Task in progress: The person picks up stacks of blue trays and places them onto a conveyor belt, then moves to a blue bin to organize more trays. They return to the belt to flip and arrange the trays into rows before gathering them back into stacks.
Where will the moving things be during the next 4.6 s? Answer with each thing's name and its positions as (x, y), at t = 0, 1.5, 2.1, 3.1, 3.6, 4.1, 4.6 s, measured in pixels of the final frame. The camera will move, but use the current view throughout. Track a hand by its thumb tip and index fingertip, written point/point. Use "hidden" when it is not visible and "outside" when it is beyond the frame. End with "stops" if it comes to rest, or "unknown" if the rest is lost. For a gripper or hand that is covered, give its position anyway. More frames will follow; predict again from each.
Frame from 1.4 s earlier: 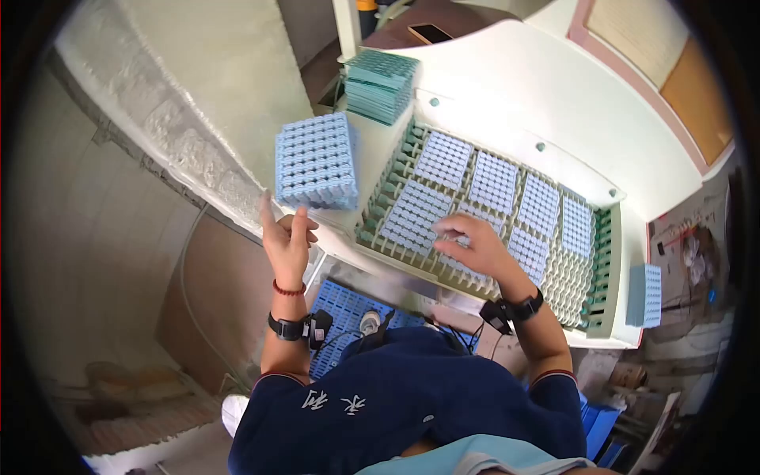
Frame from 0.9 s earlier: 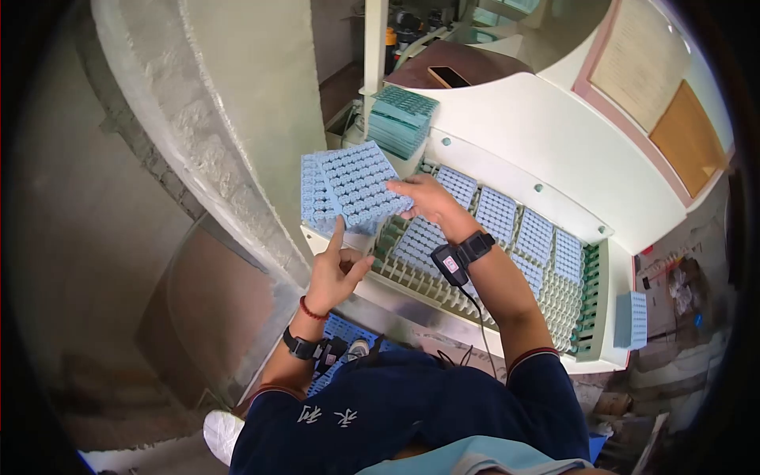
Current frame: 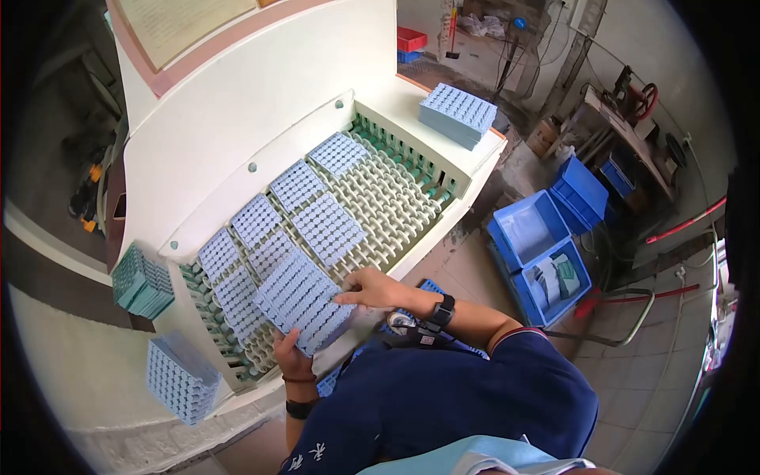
bunch of blue trays: (302, 302) (273, 382) (272, 376) (280, 368) (280, 368) (278, 374) (280, 363)
blue perforated tray: hidden (288, 280) (209, 279) stops
blue perforated tray: hidden hidden hidden (286, 286) (286, 286) (276, 274) (241, 240)
blue perforated tray: hidden hidden hidden (353, 234) (328, 238) (270, 254) (270, 254)
blue perforated tray: hidden hidden hidden (379, 208) (303, 196) stops
left hand: (295, 331)/(288, 306) (273, 409)/(269, 381) (274, 394)/(265, 373) (281, 386)/(270, 370) (278, 390)/(270, 370) (276, 400)/(267, 376) (281, 388)/(270, 369)
right hand: (338, 299)/(346, 298) (327, 278)/(332, 283) (297, 342)/(306, 346) (410, 199)/(415, 190) (341, 280)/(335, 261) (301, 304)/(290, 285) (296, 325)/(297, 317)

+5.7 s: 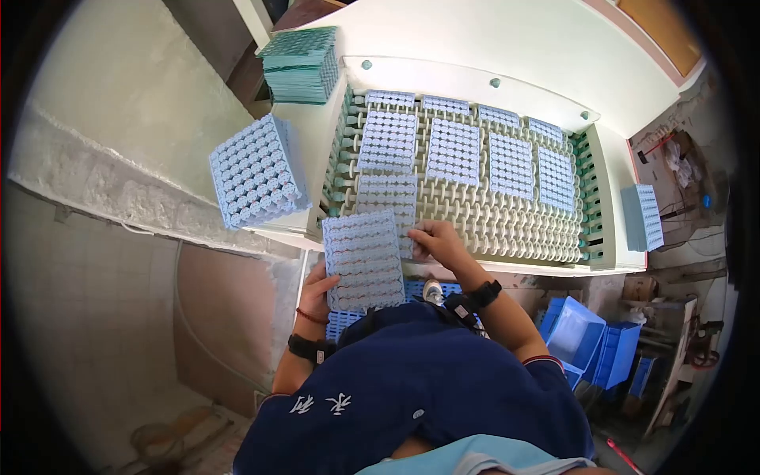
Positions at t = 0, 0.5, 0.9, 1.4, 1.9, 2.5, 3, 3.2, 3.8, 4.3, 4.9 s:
bunch of blue trays: (363, 261) (373, 246) (367, 249) (408, 241) (394, 245) (388, 249) (378, 251) (387, 247) (360, 262) (377, 248) (382, 250)
blue perforated tray: (386, 207) (402, 176) stops
blue perforated tray: hidden (398, 238) (460, 205) (460, 205) (460, 205) (474, 187) (476, 158) stops
blue perforated tray: hidden hidden (497, 217) (528, 166) stops
blue perforated tray: hidden hidden hidden hidden (554, 201) (566, 192) stops
blue perforated tray: hidden hidden hidden hidden hidden hidden hidden hidden (391, 215) (400, 181) (400, 181)
blue perforated tray: hidden hidden hidden hidden hidden hidden hidden hidden hidden (390, 239) (451, 215)
left hand: (336, 276)/(345, 252) (356, 258)/(358, 237) (343, 264)/(350, 239) (390, 254)/(391, 230) (374, 261)/(374, 237) (367, 266)/(367, 242) (359, 269)/(357, 245) (367, 262)/(366, 238) (331, 283)/(338, 256) (356, 264)/(358, 242) (357, 258)/(363, 240)
right hand: (413, 230)/(411, 238) (432, 247)/(430, 250) (515, 233)/(513, 236) (435, 270)/(446, 250) (567, 224)/(565, 222) (457, 235)/(461, 209) (436, 242)/(438, 235) (422, 263)/(428, 270) (413, 239)/(415, 249) (425, 257)/(427, 261) (525, 245)/(531, 242)

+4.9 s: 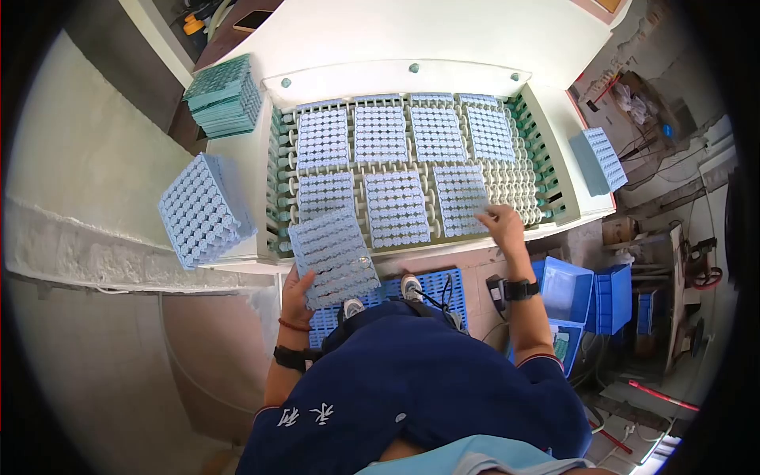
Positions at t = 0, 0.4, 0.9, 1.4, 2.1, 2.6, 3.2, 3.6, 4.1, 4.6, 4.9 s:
bunch of blue trays: (334, 258) (347, 253) (346, 257) (364, 241) (338, 256) (333, 257) (338, 254) (327, 228) hidden hidden hidden
blue perforated tray: (397, 208) (396, 198) (406, 170) (406, 170) (406, 170) (387, 153) (377, 131) stops
blue perforated tray: (462, 199) (463, 193) (458, 189) (437, 128) stops
blue perforated tray: hidden hidden hidden (413, 226) (501, 165) (495, 140) stops
blue perforated tray: hidden hidden hidden hidden hidden hidden hidden hidden (325, 217) (326, 208) (322, 196)
blue perforated tray: hidden hidden hidden hidden hidden hidden hidden hidden (397, 206) (393, 198) (388, 191)
blue perforated tray: hidden hidden hidden hidden hidden hidden hidden (382, 222) (453, 205) (457, 191) (444, 185)
left hand: (311, 271)/(314, 252) (324, 268)/(327, 248) (325, 273)/(325, 253) (346, 254)/(346, 235) (320, 272)/(320, 252) (312, 274)/(313, 253) (312, 272)/(315, 248) (321, 241)/(318, 226) (384, 261)/(393, 228) (367, 264)/(364, 224) (349, 258)/(332, 219)
right hand: (478, 218)/(484, 214) (407, 236)/(406, 214) (453, 220)/(462, 200) (424, 240)/(423, 242) (523, 189)/(519, 190) (394, 198)/(392, 185) (389, 207)/(388, 202) (411, 226)/(412, 232) (468, 237)/(469, 212) (437, 245)/(433, 217) (404, 244)/(397, 218)

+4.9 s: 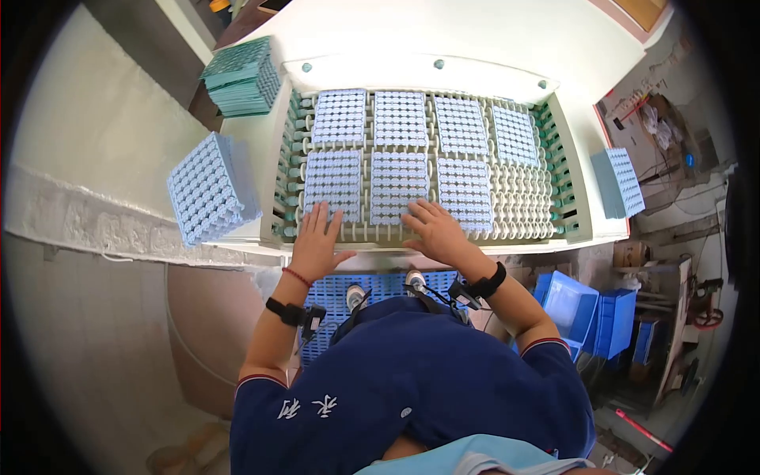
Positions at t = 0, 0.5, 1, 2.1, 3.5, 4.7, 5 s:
bunch of blue trays: hidden (192, 195) (195, 196) (390, 221) (306, 270) (346, 232) (345, 235)
blue perforated tray: (332, 185) (334, 108) stops
blue perforated tray: (399, 188) (388, 180) (396, 128) stops
blue perforated tray: hidden hidden hidden (455, 193) (498, 115) stops
blue perforated tray: hidden hidden hidden hidden (329, 191) (332, 138) (332, 138)
left hand: (352, 251)/(339, 210) (211, 259)/(178, 252) (234, 249)/(200, 237) (361, 235)/(371, 210) (293, 286)/(300, 266) (327, 253)/(333, 236) (330, 253)/(333, 235)
right hand: (409, 244)/(405, 217) (361, 231)/(359, 211) (224, 180)/(247, 181) (469, 212)/(466, 219) (405, 204)/(404, 213) (457, 205)/(454, 212) (411, 230)/(412, 234)

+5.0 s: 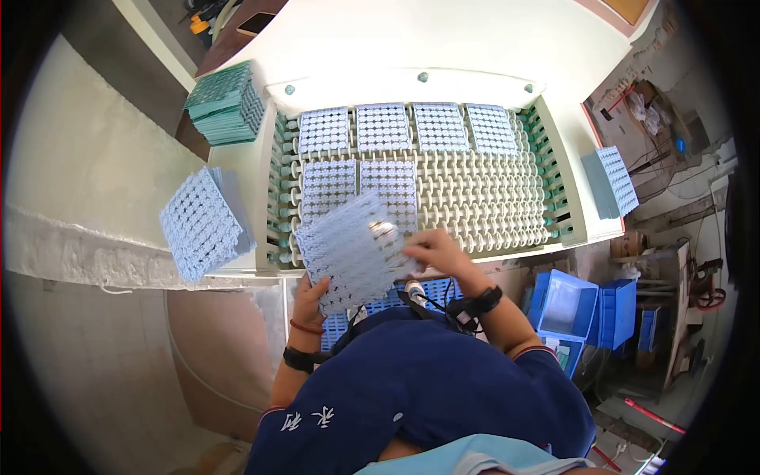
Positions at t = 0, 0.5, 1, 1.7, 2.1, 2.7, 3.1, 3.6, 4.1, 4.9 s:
bunch of blue trays: (340, 261) (321, 274) (320, 283) (334, 261) (348, 263) (337, 270) (313, 294) (317, 291) (341, 264) (342, 264)
blue perforated tray: (389, 190) (389, 190) (376, 180) (369, 152) stops
blue perforated tray: (365, 243) (450, 188) (424, 130) stops
blue perforated tray: hidden hidden hidden hidden (502, 157) (477, 149) stops
blue perforated tray: hidden hidden hidden hidden hidden hidden (386, 208) (312, 173) stops
blue perforated tray: hidden hidden hidden hidden hidden hidden hidden (352, 224) (389, 209) (389, 209)
blue perforated tray: hidden hidden hidden hidden hidden hidden hidden hidden (341, 276) (436, 189)
left hand: (326, 279)/(328, 260) (304, 295)/(305, 280) (304, 302)/(303, 285) (319, 279)/(321, 263) (324, 284)/(338, 259) (320, 290)/(323, 273) (289, 315)/(302, 290) (295, 312)/(302, 291) (325, 279)/(330, 261) (324, 280)/(327, 263)
right hand: (404, 250)/(406, 254) (442, 202)/(452, 191) (359, 218)/(357, 192) (373, 272)/(377, 272) (518, 175)/(518, 181) (377, 273)/(380, 277) (427, 217)/(425, 225) (392, 227)/(391, 231) (386, 274)/(387, 271) (383, 275)/(385, 272)

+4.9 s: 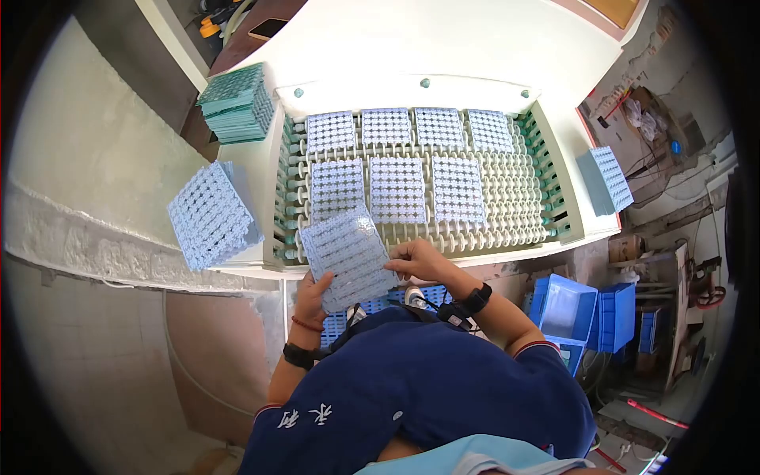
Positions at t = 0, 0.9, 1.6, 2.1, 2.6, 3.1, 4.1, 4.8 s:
bunch of blue trays: (348, 258) (333, 272) (335, 268) (327, 280) (333, 267) (323, 267) (338, 276) (348, 270)
blue perforated tray: (398, 189) (398, 175) (369, 156) stops
blue perforated tray: hidden hidden hidden (367, 227) (327, 202) stops
blue perforated tray: hidden hidden hidden hidden hidden (396, 218) (403, 198) (404, 185)
blue perforated tray: hidden hidden hidden hidden hidden (435, 214) (464, 191) (464, 191)
left hand: (330, 274)/(333, 257) (317, 287)/(320, 273) (320, 279)/(324, 265) (301, 295)/(313, 277) (317, 283)/(321, 269) (313, 279)/(314, 264) (315, 287)/(326, 273) (322, 283)/(333, 270)
right hand: (388, 269)/(390, 266) (388, 219)/(387, 196) (375, 273)/(379, 276) (397, 239)/(398, 244) (369, 261)/(371, 264) (456, 218)/(460, 226) (429, 231)/(421, 219) (522, 221)/(522, 216)

